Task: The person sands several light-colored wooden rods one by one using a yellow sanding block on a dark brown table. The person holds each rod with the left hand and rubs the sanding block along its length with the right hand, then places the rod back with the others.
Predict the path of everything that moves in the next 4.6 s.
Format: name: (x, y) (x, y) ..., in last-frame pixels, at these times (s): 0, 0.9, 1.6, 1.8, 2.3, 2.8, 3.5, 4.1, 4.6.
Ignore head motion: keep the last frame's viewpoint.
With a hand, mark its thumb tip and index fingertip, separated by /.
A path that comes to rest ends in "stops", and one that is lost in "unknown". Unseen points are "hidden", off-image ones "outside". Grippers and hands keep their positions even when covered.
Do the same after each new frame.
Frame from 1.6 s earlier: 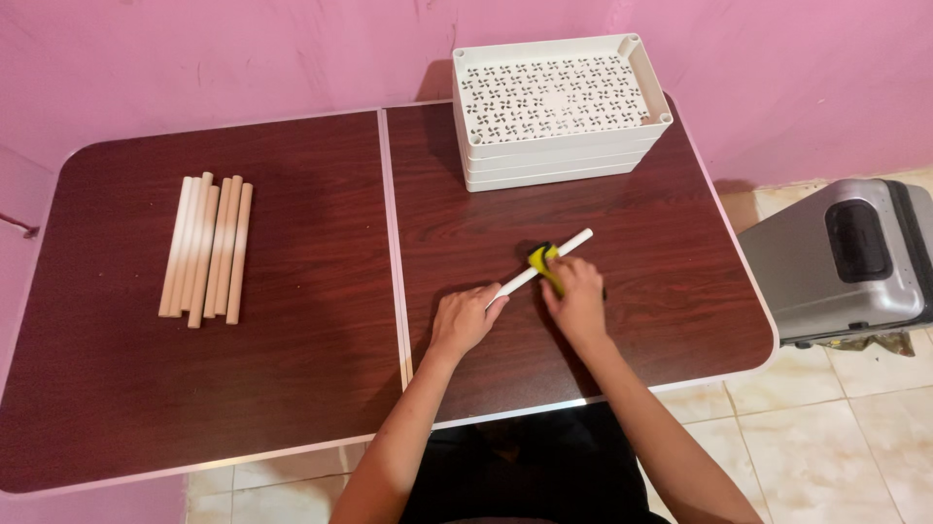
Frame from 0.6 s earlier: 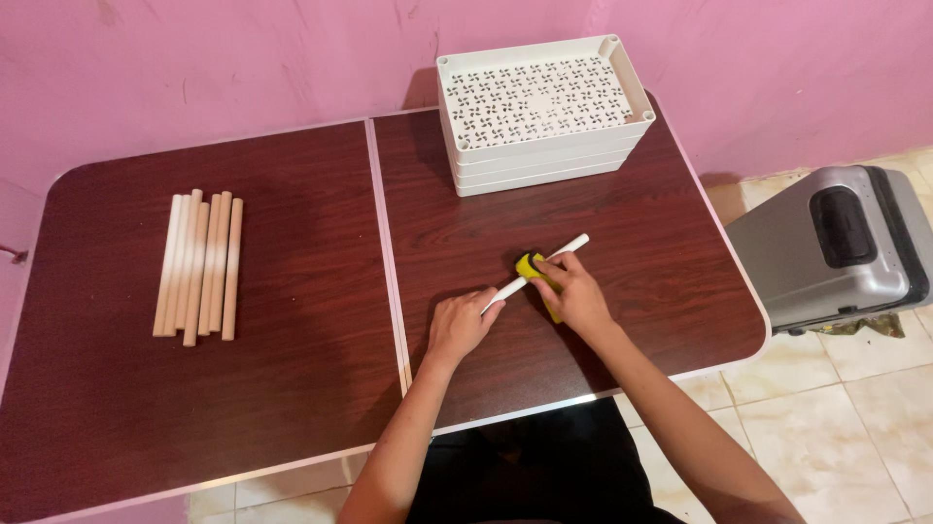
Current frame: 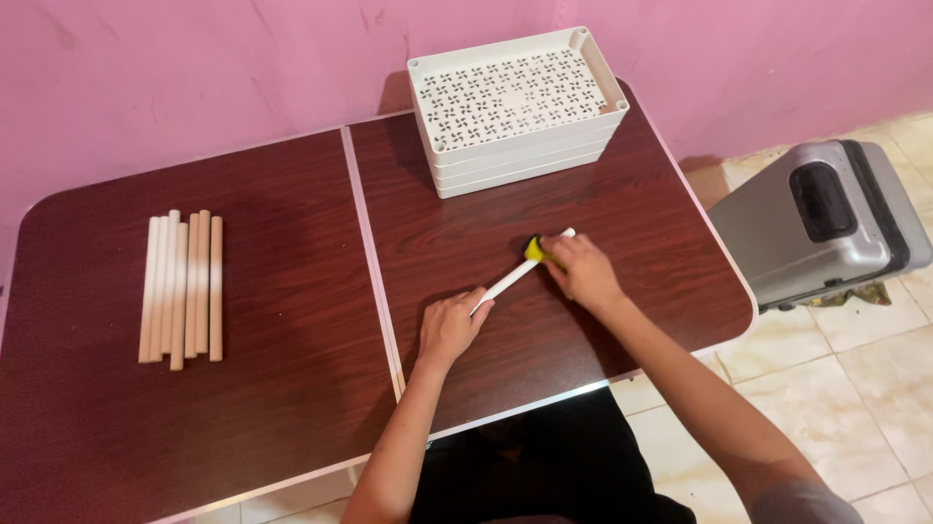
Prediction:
yellow and black sanding block: (547, 258) (562, 242) (554, 241) (523, 274) (539, 250) (566, 230) (563, 235) (565, 232) (531, 259)
right hand: (547, 263)/(544, 243) (561, 249)/(563, 227) (556, 253)/(556, 229) (525, 284)/(521, 260) (539, 260)/(539, 240) (565, 235)/(564, 216) (563, 241)/(564, 224) (567, 237)/(565, 219) (537, 268)/(529, 248)

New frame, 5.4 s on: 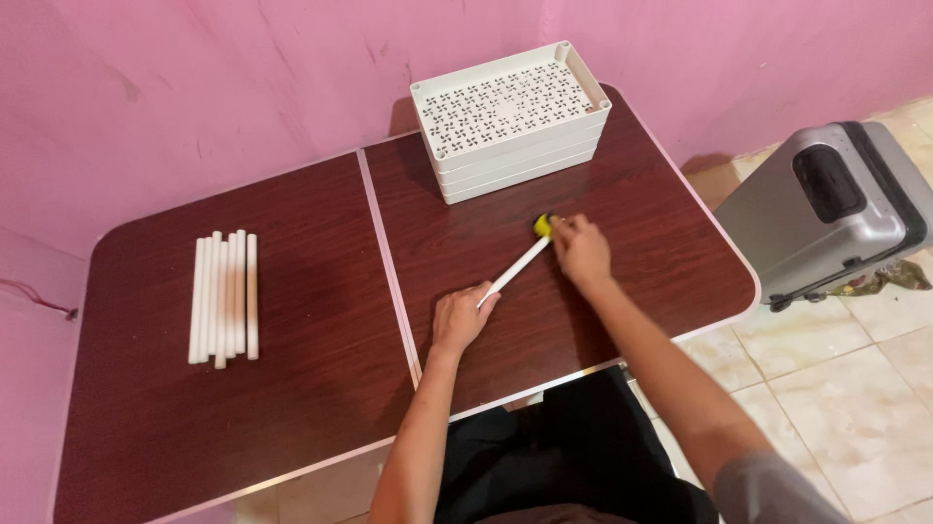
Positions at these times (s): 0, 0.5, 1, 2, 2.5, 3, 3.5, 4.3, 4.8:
white rod: (513, 271) (516, 271) (533, 307) (494, 286) stops
yellow and black sanding block: (553, 231) (622, 257) (608, 275) (528, 249) (488, 293) (507, 262) (536, 238) (508, 273) (535, 244)
left hand: (497, 294)/(492, 285) (491, 295)/(489, 291) (497, 334)/(486, 318) (481, 313)/(478, 301) stops
right hand: (557, 234)/(551, 218) (621, 243)/(612, 237) (604, 254)/(591, 247) (528, 251)/(523, 234) (492, 303)/(481, 282) (511, 270)/(503, 251) (536, 240)/(533, 223) (511, 279)/(507, 260) (532, 246)/(532, 229)

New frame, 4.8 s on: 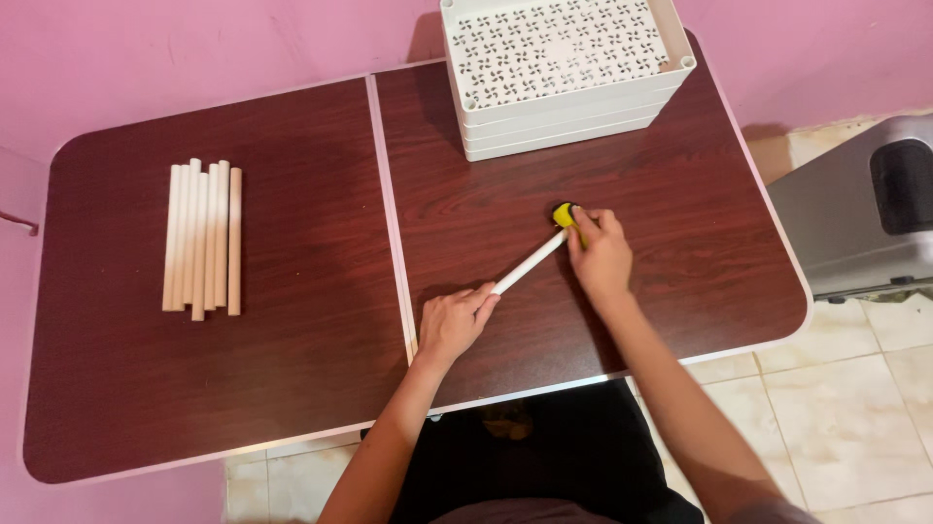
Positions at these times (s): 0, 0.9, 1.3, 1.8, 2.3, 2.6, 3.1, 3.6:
white rod: (523, 269) (520, 264) (518, 262) (519, 264) (521, 269) (529, 286) (537, 281) (548, 281)
yellow and black sanding block: (573, 226) (511, 271) (564, 214) (553, 227) (510, 285) (569, 241) (579, 231) (557, 284)
left hand: (496, 295)/(493, 284) (495, 291)/(494, 283) (494, 289)/(493, 279) (497, 290)/(495, 279) (498, 299)/(491, 306) (504, 319)/(505, 336) (509, 330)/(512, 350) (540, 334)/(538, 351)
right hand: (569, 227)/(573, 208) (515, 283)/(508, 258) (565, 224)/(563, 200) (563, 234)/(556, 211) (522, 303)/(509, 275) (569, 249)/(563, 221) (587, 242)/(577, 215) (561, 302)/(548, 280)

